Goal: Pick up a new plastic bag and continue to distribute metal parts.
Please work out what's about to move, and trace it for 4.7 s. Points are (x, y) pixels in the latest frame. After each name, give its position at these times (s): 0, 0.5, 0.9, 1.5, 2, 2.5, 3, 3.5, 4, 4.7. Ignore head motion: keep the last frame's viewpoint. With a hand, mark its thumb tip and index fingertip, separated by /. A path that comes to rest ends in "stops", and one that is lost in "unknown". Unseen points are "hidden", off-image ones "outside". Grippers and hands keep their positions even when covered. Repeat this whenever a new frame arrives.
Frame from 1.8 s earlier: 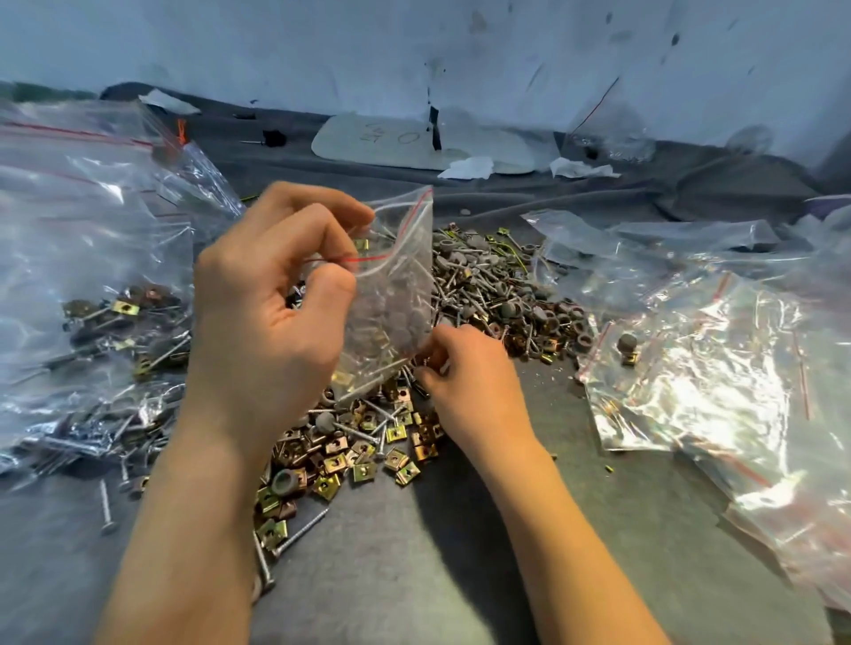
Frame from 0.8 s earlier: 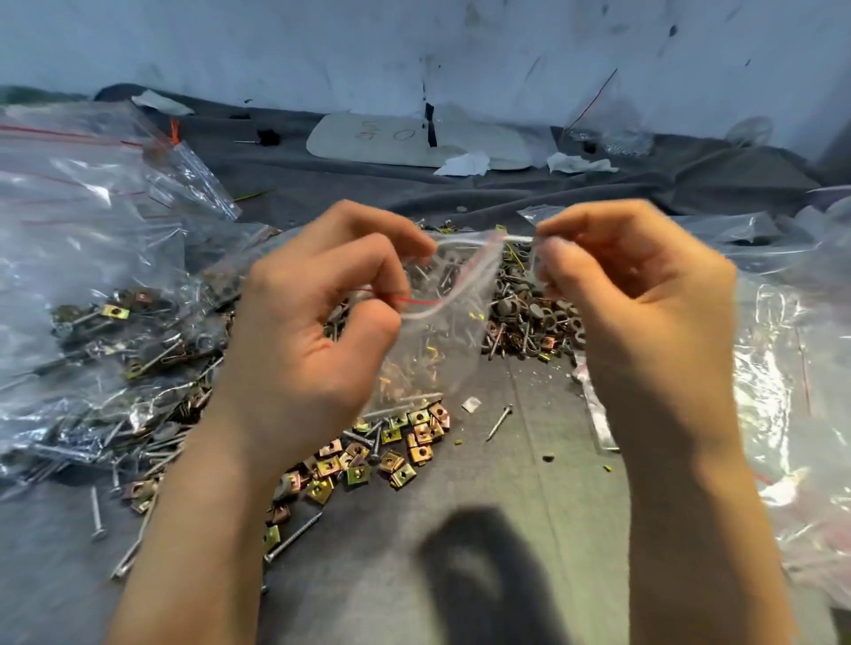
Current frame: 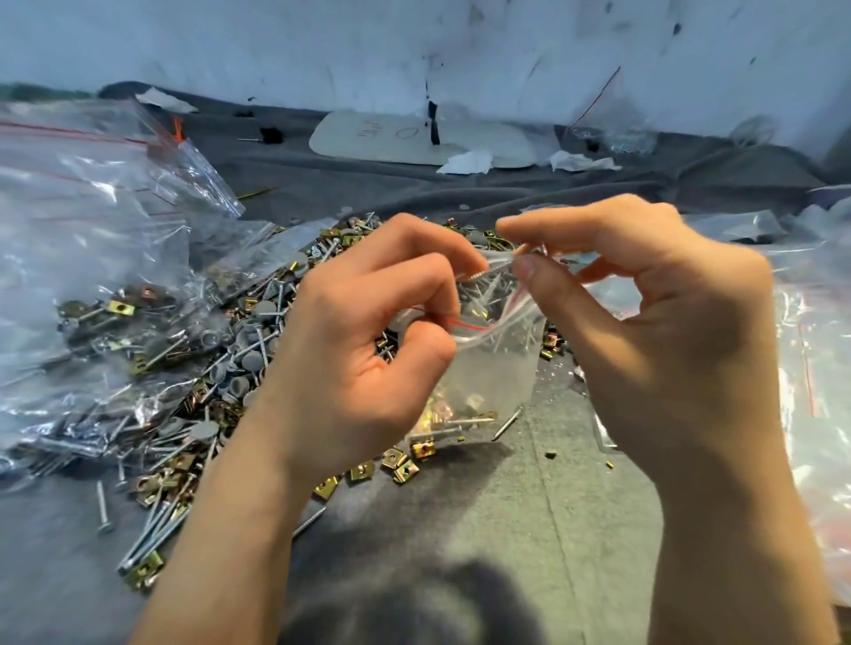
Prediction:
clear zip bag with red stripe containing metal parts: (479, 348) (465, 339) (439, 326) (487, 361) (382, 257) (365, 262) (426, 306) (471, 342) (397, 287) (371, 277)
long silver screw: (353, 431) (353, 431) (353, 431) (353, 431) (353, 431) (345, 429) (521, 233) hidden hidden hidden
left hand: (433, 319)/(439, 338) (413, 304)/(425, 330) (386, 294)/(401, 318) (445, 324)/(451, 349) (322, 220)/(350, 228) (327, 223)/(348, 230) (379, 281)/(397, 303) (427, 308)/(442, 327) (338, 251)/(364, 274) (310, 241)/(348, 256)
right hand: (514, 254)/(503, 217) (560, 288)/(546, 270) (509, 425)/(503, 418) (520, 274)/(504, 267) (461, 362)/(472, 383) (349, 413)/(344, 411) (510, 233)/(557, 188) (495, 233)/(504, 227) (488, 350)/(481, 362) (452, 356)/(440, 359)

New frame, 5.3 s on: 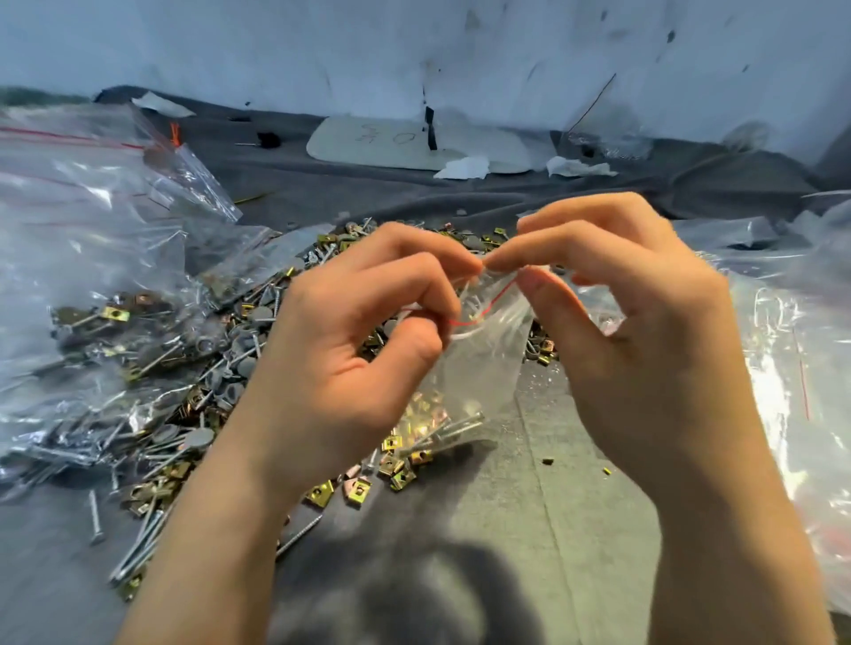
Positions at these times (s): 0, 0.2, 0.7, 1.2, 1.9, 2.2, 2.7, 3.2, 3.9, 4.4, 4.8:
clear zip bag with red stripe containing metal parts: (468, 359) (463, 340) (384, 303) (382, 289) (487, 339) (382, 286) (342, 283) (443, 322) (452, 335) (375, 300) (394, 309)
long silver screw: hidden hidden hidden (427, 358) (530, 220) hidden hidden hidden hidden hidden hidden
round gray plastic cap: hidden hidden hidden hidden hidden hidden (394, 352) (532, 221) hidden hidden hidden
left hand: (432, 316)/(448, 334) (415, 304)/(434, 327) (342, 265)/(376, 255) (331, 252)/(353, 260) (446, 320)/(465, 322) (322, 246)/(346, 249) (287, 230)/(314, 234) (402, 294)/(418, 300) (414, 298)/(430, 305) (328, 254)/(352, 262) (356, 269)/(379, 279)
right hand: (518, 271)/(489, 256) (567, 228)/(559, 186) (408, 380)/(416, 376) (425, 364)/(428, 356) (550, 229)/(535, 218) (451, 324)/(443, 308) (391, 349)/(397, 335) (523, 231)/(554, 213) (550, 257)/(536, 243) (423, 408)/(425, 398) (476, 309)/(475, 297)

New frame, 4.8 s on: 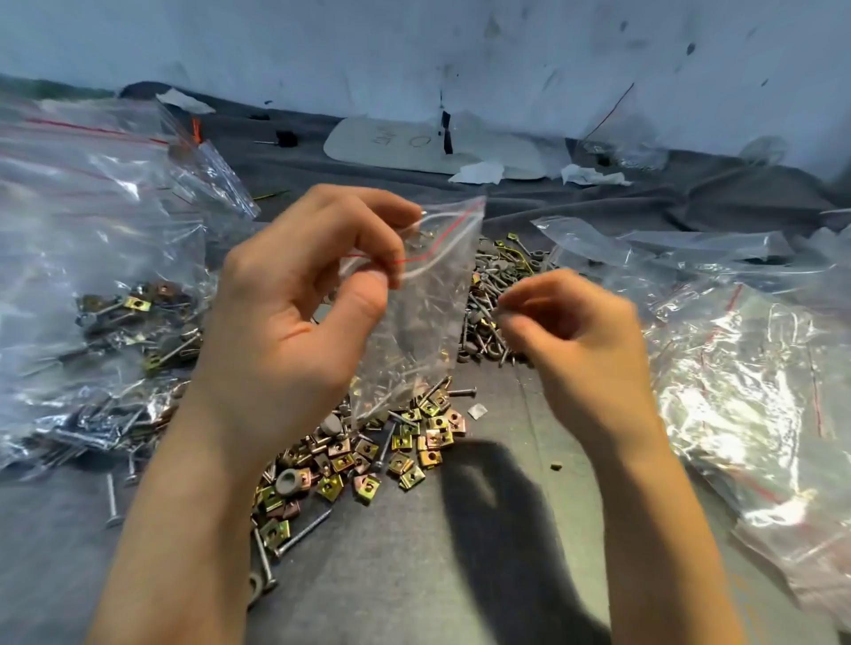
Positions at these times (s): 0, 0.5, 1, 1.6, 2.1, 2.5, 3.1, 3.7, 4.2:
clear zip bag with red stripe containing metal parts: (416, 309) (457, 342) (390, 309) (447, 360) (430, 330) (361, 281) (396, 308) (483, 345) (361, 285)
round gray plastic cap: hidden hidden (438, 375) (483, 262) hidden hidden hidden hidden hidden
round gray plastic cap: (289, 481) (289, 481) (289, 481) (287, 482) (286, 483) (285, 483) (437, 317) hidden hidden
left hand: (381, 268)/(403, 279) (423, 297)/(440, 305) (357, 253)/(380, 263) (434, 300)/(449, 315) (398, 259)/(419, 268) (329, 226)/(346, 220) (381, 252)/(410, 246) (445, 293)/(479, 303) (343, 233)/(370, 227)
right hand: (491, 312)/(491, 301) (543, 241)/(535, 224) (432, 364)/(423, 367) (499, 251)/(520, 233) (534, 279)/(508, 271) (274, 466)/(284, 435) (433, 337)/(439, 320) (561, 247)/(555, 225) (324, 405)/(342, 404)

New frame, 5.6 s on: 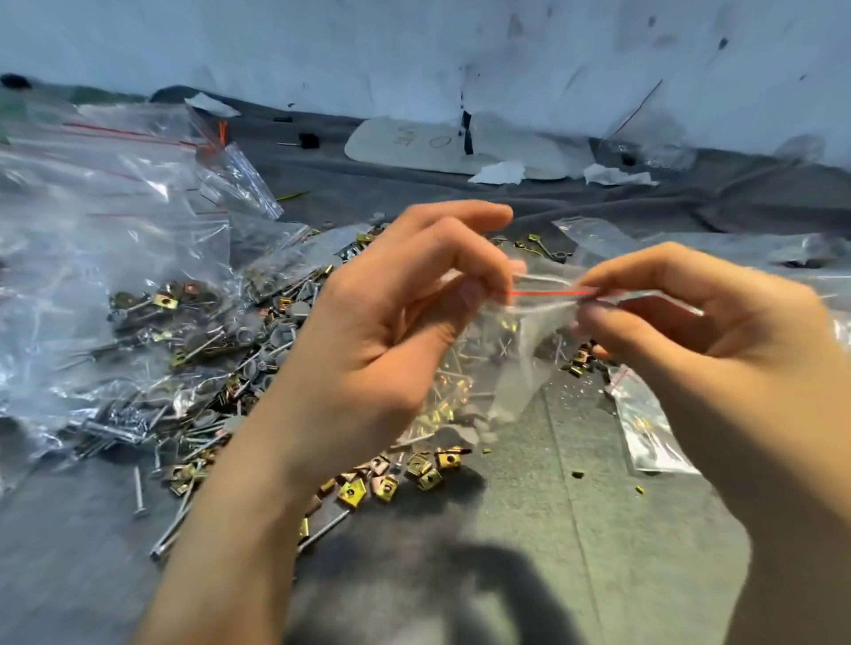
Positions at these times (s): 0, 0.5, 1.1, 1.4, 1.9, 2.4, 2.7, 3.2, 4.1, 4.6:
clear zip bag with red stripe containing metal parts: (503, 356) (526, 365) (515, 372) (518, 375) (524, 385) (521, 384) (520, 382) (516, 376) (513, 358) (514, 360)
left hand: (482, 285)/(515, 297) (483, 312)/(498, 185) (510, 307)/(526, 214) (513, 312)/(528, 213) (532, 319)/(553, 231) (526, 323)/(538, 316) (521, 317)/(527, 308) (513, 307)/(520, 303) (490, 313)/(461, 319) (484, 319)/(462, 323)
right hand: (571, 311)/(563, 293) (599, 314)/(595, 256) (547, 333)/(539, 323) (526, 331)/(543, 330) (515, 332)/(521, 330) (535, 347)/(545, 337) (538, 345)/(551, 338) (581, 342)/(585, 337) (690, 281)/(696, 297) (548, 312)/(524, 308)

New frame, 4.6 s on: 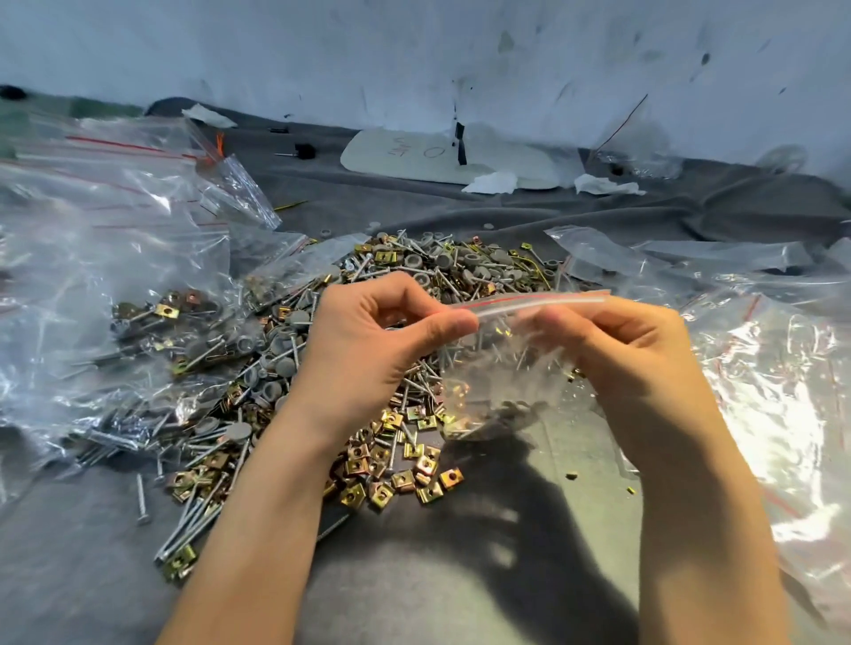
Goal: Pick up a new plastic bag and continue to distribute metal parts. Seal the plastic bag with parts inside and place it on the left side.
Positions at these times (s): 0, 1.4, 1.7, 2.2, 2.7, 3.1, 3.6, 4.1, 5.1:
clear zip bag with red stripe containing metal parts: (508, 366) (149, 244) stops
small clear zip bag with red stripe: hidden hidden (664, 353) (685, 369) (697, 292) (529, 319) (466, 299) (490, 352) (530, 385)
round gray plastic cap: hidden hidden hidden hidden (592, 431) (568, 438) (545, 435) hidden hidden
left hand: (478, 327)/(458, 330) (174, 244)/outside (427, 307)/(447, 256) (418, 306)/(450, 282) (406, 282)/(440, 260) (519, 325)/(534, 317) (439, 307)/(452, 306) (488, 356)/(485, 347) (516, 383)/(541, 343)
right hand: (540, 319)/(517, 316) (527, 326)/(509, 311) (584, 318)/(582, 327) (657, 350)/(680, 341) (735, 301)/(714, 275) (541, 301)/(517, 260) (524, 444)/(536, 428) (578, 360)/(548, 350) (581, 310)/(565, 330)

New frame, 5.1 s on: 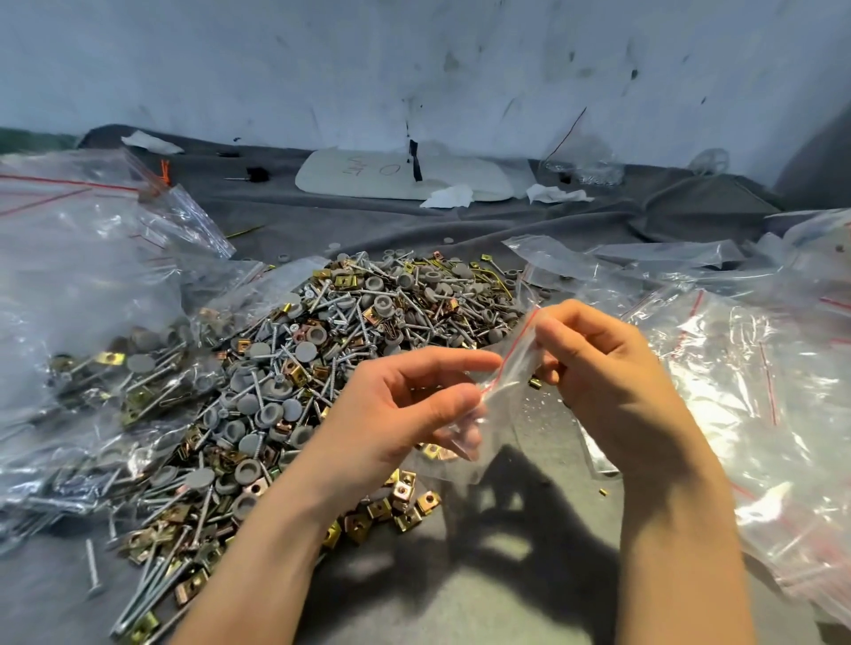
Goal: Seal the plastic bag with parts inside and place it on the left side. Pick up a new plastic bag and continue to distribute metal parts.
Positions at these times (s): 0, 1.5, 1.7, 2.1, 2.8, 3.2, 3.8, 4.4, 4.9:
small clear zip bag with red stripe: (495, 406) (521, 411) (525, 451) (525, 443) (521, 415) (524, 417) (523, 418) (529, 423) (513, 420)
round gray plastic cap: hidden (561, 350) (580, 332) (492, 345) hidden hidden hidden hidden hidden
left hand: (482, 402)/(504, 360) (481, 414)/(480, 419) (489, 413)/(487, 425) (486, 414)/(493, 414) (466, 386)/(466, 394) (466, 385)/(466, 397) (475, 396)/(470, 406) (479, 401)/(475, 408) (469, 398)/(463, 408)
right hand: (538, 326)/(526, 344) (568, 373)/(568, 360) (566, 334)/(586, 324) (488, 342)/(490, 335) (552, 374)/(572, 340) (566, 357)/(567, 351) (563, 281)/(565, 292) (537, 310)/(554, 296) (570, 326)/(559, 318)

